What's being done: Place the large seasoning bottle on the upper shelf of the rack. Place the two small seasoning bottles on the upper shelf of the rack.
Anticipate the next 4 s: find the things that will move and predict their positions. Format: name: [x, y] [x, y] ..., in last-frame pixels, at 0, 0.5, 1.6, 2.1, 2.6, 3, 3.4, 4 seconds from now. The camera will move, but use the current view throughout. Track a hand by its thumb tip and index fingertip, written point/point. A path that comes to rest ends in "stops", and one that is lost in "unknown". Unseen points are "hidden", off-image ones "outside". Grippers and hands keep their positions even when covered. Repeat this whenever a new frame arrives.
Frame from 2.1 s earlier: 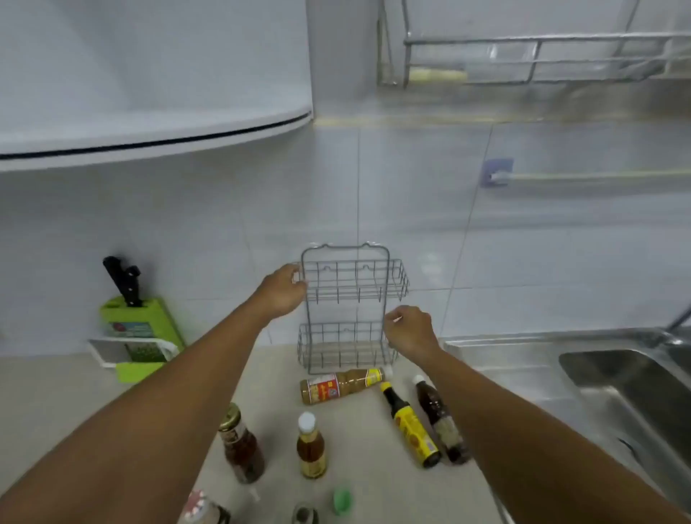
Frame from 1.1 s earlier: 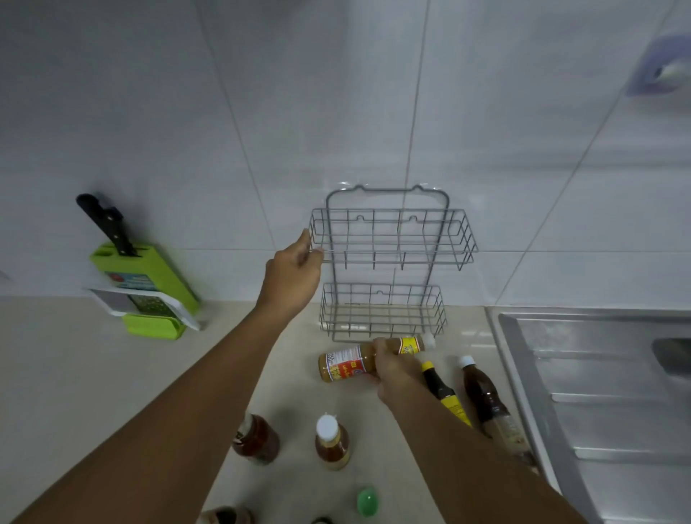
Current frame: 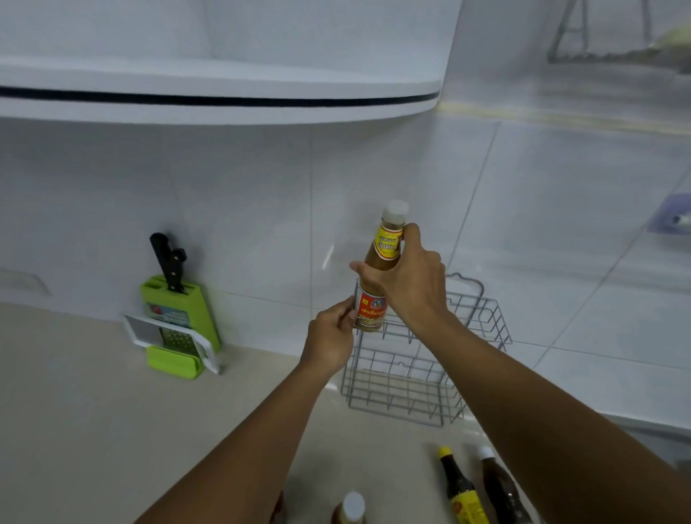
Maggi bottle with yellow cap: [462, 496] [462, 496] outside [472, 511] [469, 285] [433, 275] [429, 293] [418, 296]
dark brown sauce bottle with white cap: [504, 495] [504, 495] [510, 519] [512, 512] [529, 299] [475, 276] [456, 295] [444, 296]
left hand: [353, 309]/[358, 294] [353, 310]/[358, 296] [487, 489]/[453, 470] [500, 498]/[468, 474] [523, 280]/[485, 250] [480, 286]/[441, 245] [463, 286]/[434, 272] [435, 269]/[422, 265]
right hand: [353, 262]/[394, 236] [344, 272]/[390, 246] [505, 485]/[513, 470] [510, 519]/[523, 504] [534, 314]/[544, 280] [478, 292]/[485, 255] [462, 313]/[463, 275] [446, 315]/[449, 284]

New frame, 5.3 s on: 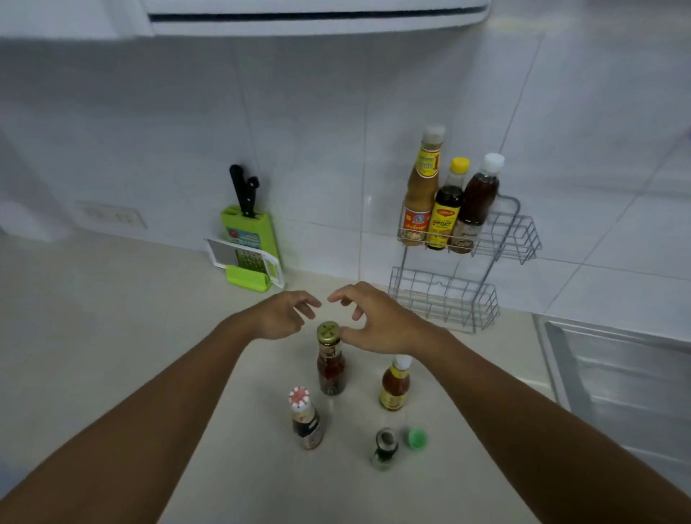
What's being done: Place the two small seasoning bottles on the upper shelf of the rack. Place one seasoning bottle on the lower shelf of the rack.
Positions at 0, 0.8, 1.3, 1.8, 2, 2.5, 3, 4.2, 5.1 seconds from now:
ketchup bottle with gold cap: [330, 362] [323, 337] [332, 294] [372, 278] [391, 270] [435, 257] [433, 273] [403, 277] [403, 277]
left hand: [291, 323]/[315, 311] [322, 368]/[333, 349] [332, 327]/[354, 299] [378, 317]/[399, 285] [404, 304]/[414, 269] [444, 301]/[429, 237] [387, 294]/[386, 285] [386, 304]/[395, 294] [380, 353]/[389, 321]
right hand: [339, 331]/[330, 301] [348, 313]/[319, 299] [356, 222]/[356, 220] [416, 194]/[406, 213] [432, 187]/[436, 215] [429, 254]/[430, 245] [428, 290]/[434, 265] [399, 280]/[406, 264] [417, 321]/[403, 310]

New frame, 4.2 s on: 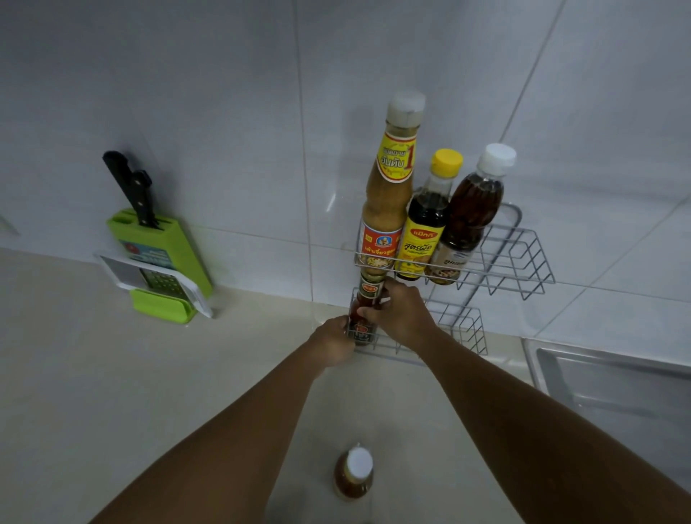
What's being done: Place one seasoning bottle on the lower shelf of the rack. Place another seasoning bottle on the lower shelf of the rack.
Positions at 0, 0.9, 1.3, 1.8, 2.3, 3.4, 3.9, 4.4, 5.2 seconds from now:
small chili sauce bottle with white cap and yellow label: [354, 473] [354, 473] [354, 475] [386, 425] [419, 385] [425, 319] [406, 316] [395, 317] [395, 320]
left hand: [344, 345]/[357, 326] [328, 448]/[345, 384] outside/[351, 452] [394, 496]/[403, 463] [444, 463]/[439, 416] [352, 358]/[341, 327] [363, 354]/[360, 329] [363, 356]/[361, 330] [340, 448]/[372, 409]
right hand: [361, 313]/[371, 289] [383, 400]/[363, 378] [359, 492]/[354, 460] [450, 382]/[476, 385] [504, 328]/[534, 381] [419, 339]/[430, 302] [400, 326]/[413, 306] [386, 323]/[401, 307] [423, 420]/[402, 396]

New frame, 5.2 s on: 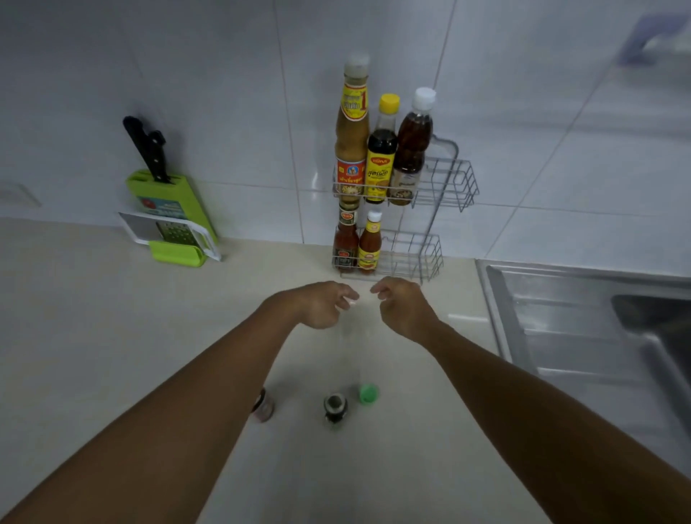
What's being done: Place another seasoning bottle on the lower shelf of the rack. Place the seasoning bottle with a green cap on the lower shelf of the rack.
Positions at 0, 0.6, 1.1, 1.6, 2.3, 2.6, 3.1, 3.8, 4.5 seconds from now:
small dark bottle with green label: [335, 411] [331, 413] [361, 351] [360, 346] [388, 324] [404, 302] [419, 294] [423, 240] [390, 250]
green bottle cap: [368, 393] [373, 409] [390, 329] [397, 310] [419, 289] [430, 279] [434, 253] [438, 228] [394, 234]
left hand: [331, 319]/[353, 298] [354, 440]/[343, 406] [373, 375]/[369, 358] [374, 366]/[375, 355] [414, 330]/[406, 323] [426, 321]/[417, 314] [438, 308]/[421, 283] [374, 278]/[353, 256] [358, 262]/[346, 250]
right hand: [392, 305]/[376, 292] [373, 424]/[358, 406] [396, 350]/[382, 324] [402, 327]/[379, 301] [414, 260]/[440, 287] [422, 248]/[446, 295] [444, 254]/[459, 285] [418, 246]/[426, 234] [381, 253]/[389, 244]

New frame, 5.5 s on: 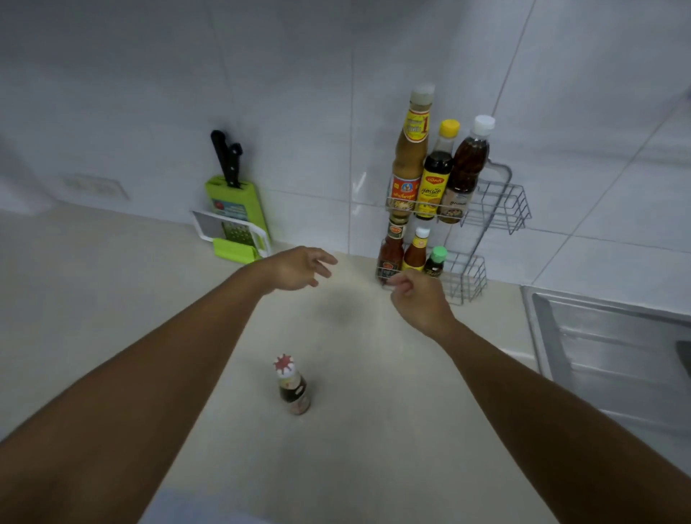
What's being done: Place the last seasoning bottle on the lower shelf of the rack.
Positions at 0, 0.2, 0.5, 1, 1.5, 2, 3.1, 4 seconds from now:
dark sauce bottle with red and white cap: [292, 386] [292, 386] [256, 404] [275, 379] [373, 307] [449, 295] [477, 235] [457, 246]
left hand: [310, 285]/[326, 270] [252, 352]/[280, 331] [303, 421]/[304, 392] [310, 395]/[317, 380] [379, 335]/[382, 310] [438, 325]/[434, 292] [394, 268]/[371, 256] [394, 273]/[392, 258]
right hand: [394, 296]/[386, 286] [321, 360]/[302, 331] [282, 382]/[274, 359] [334, 323]/[357, 321] [416, 261]/[433, 291] [475, 266]/[483, 285] [467, 254]/[475, 252] [452, 265]/[458, 258]

